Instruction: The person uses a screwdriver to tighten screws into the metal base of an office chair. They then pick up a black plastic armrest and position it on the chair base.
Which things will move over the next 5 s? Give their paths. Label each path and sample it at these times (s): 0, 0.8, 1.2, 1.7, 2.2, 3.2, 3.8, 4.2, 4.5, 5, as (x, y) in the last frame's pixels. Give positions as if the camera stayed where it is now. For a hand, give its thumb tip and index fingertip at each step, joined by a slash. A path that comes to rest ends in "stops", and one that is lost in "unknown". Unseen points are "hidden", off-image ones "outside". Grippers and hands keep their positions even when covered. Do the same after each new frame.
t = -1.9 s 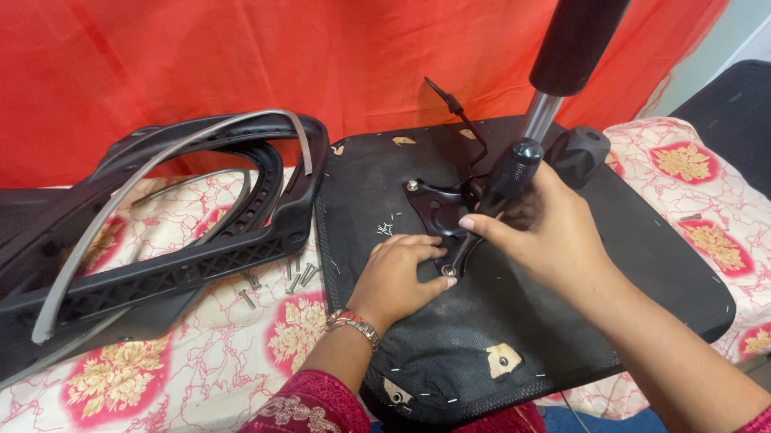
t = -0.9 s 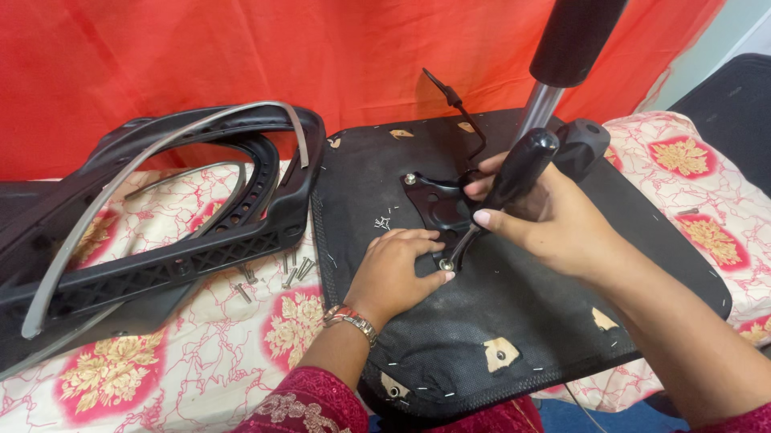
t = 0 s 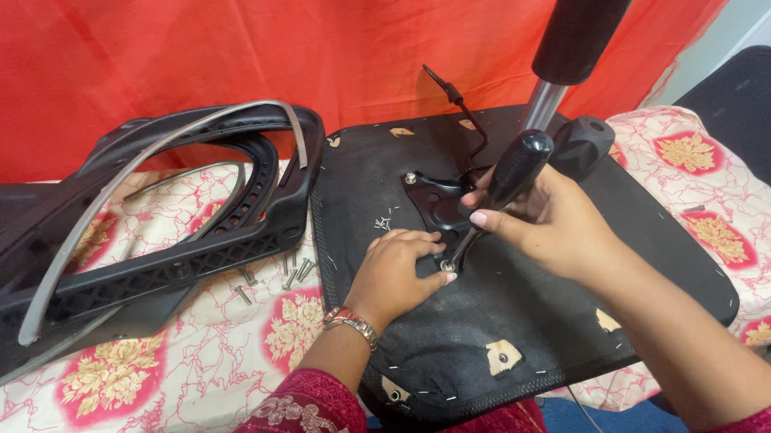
black-handled screwdriver: (502, 191) (465, 102) (450, 99) (438, 95) (426, 88) (421, 85) (418, 93) (419, 95) (424, 95) (426, 93)
left hand: (448, 279)/(441, 250) (431, 225)/(410, 190) (429, 229)/(412, 188) (429, 229)/(413, 188) (431, 228)/(413, 188) (430, 34)/(435, 28) (433, 41)/(427, 35) (435, 42)/(428, 39) (438, 50)/(426, 46) (447, 54)/(430, 42)
right hand: (477, 217)/(482, 180) (448, 108)/(471, 86) (431, 109)/(452, 85) (416, 117)/(443, 76) (407, 108)/(420, 76) (404, 107)/(406, 71) (413, 123)/(425, 95) (415, 124)/(430, 103) (418, 122)/(434, 104) (412, 114)/(419, 93)

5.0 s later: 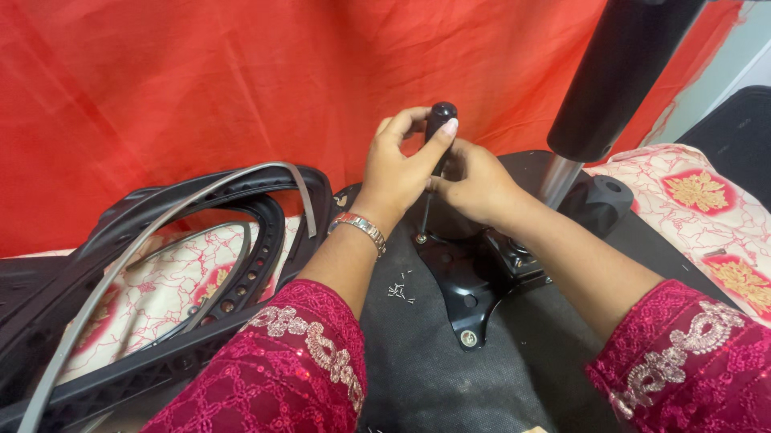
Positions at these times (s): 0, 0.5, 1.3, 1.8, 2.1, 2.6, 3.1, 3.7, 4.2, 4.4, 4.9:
left hand: (456, 128)/(438, 113) (457, 134)/(438, 129) (450, 129)/(433, 128) (447, 133)/(432, 125) (449, 129)/(436, 127) (454, 135)/(444, 140) (434, 123)/(425, 120) (434, 111)/(429, 115) (414, 183)/(412, 174) (421, 248)/(408, 223) (429, 265)/(410, 229)
right hand: (423, 181)/(428, 158) (431, 188)/(437, 172) (430, 188)/(436, 166) (428, 184)/(438, 161) (428, 185)/(437, 166) (430, 191)/(441, 169) (419, 188)/(422, 155) (422, 185)/(432, 158) (425, 181)/(446, 145) (435, 156)/(452, 93) (419, 157)/(422, 115)

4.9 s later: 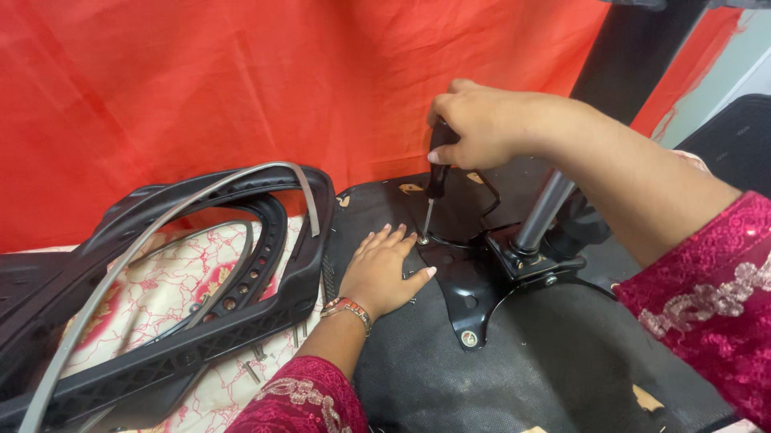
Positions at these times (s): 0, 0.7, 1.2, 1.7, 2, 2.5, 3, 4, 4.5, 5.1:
right hand: (426, 162)/(431, 121) (438, 172)/(435, 148) (440, 156)/(446, 147) (447, 172)/(447, 148) (453, 163)/(455, 145) (453, 162)/(472, 147) (446, 171)/(449, 138) (432, 147)/(444, 124) (425, 167)/(446, 127) (431, 177)/(452, 133)

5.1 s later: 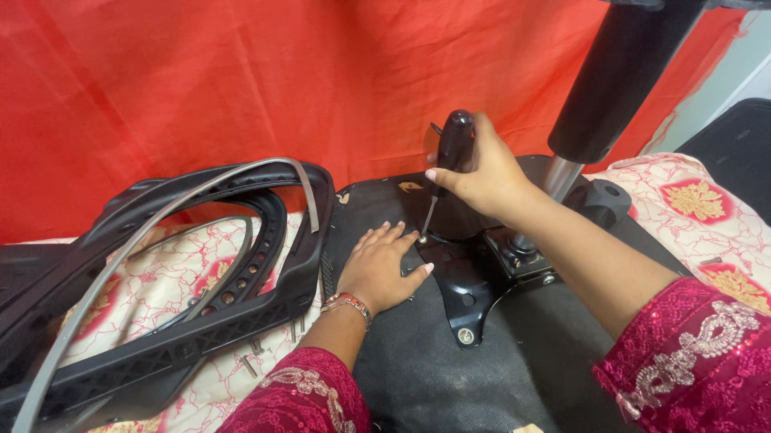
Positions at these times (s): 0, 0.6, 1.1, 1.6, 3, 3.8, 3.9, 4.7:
right hand: (429, 172)/(450, 129) (432, 170)/(466, 135) (426, 166)/(468, 128) (427, 160)/(455, 123) (431, 150)/(450, 127) (429, 162)/(467, 123) (428, 157)/(458, 120) (426, 163)/(440, 128)

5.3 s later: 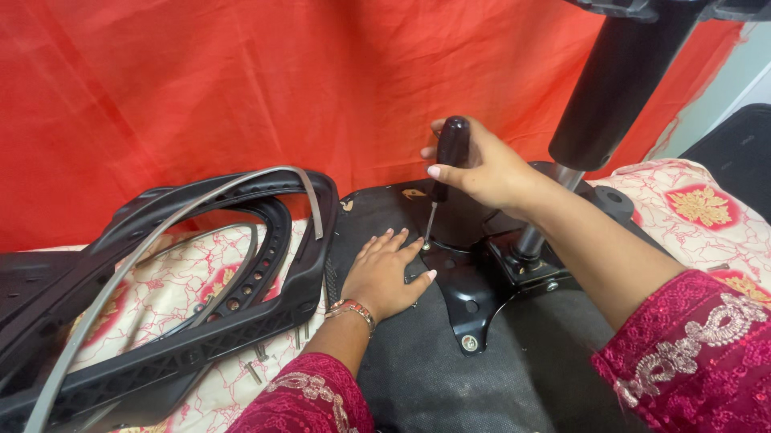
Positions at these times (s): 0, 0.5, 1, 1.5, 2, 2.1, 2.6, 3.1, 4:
black-handled screwdriver: (447, 168) (455, 171) (449, 167) (459, 166) (451, 168) (451, 167) (449, 167) (448, 169) (491, 206)
left hand: (431, 276)/(418, 240) (431, 276)/(420, 239) (430, 275)/(420, 241) (432, 275)/(420, 239) (431, 275)/(420, 239) (431, 275)/(419, 239) (430, 275)/(419, 239) (430, 275)/(419, 239) (451, 298)/(428, 257)
right hand: (427, 167)/(430, 126) (444, 174)/(467, 133) (427, 166)/(462, 135) (444, 153)/(477, 132) (440, 170)/(458, 135) (442, 169)/(461, 134) (437, 166)/(457, 134) (436, 172)/(456, 139) (480, 199)/(504, 179)

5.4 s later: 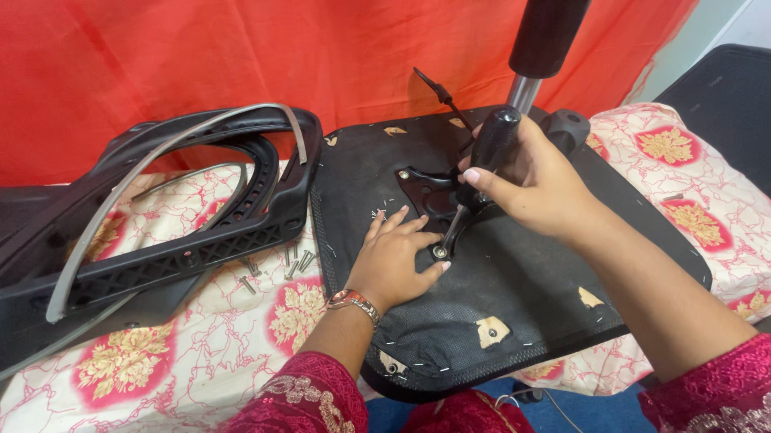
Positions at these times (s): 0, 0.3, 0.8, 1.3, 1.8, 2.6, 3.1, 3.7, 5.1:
black-handled screwdriver: (479, 172) (488, 172) (481, 172) (485, 175) (485, 173) (492, 176) (483, 170) (488, 171) (499, 175)
right hand: (467, 176)/(476, 130) (466, 174)/(480, 131) (465, 184)/(489, 144) (462, 180)/(477, 137) (466, 189)/(485, 153) (464, 185)/(481, 144) (466, 178)/(480, 142) (470, 185)/(477, 148) (473, 186)/(498, 152)

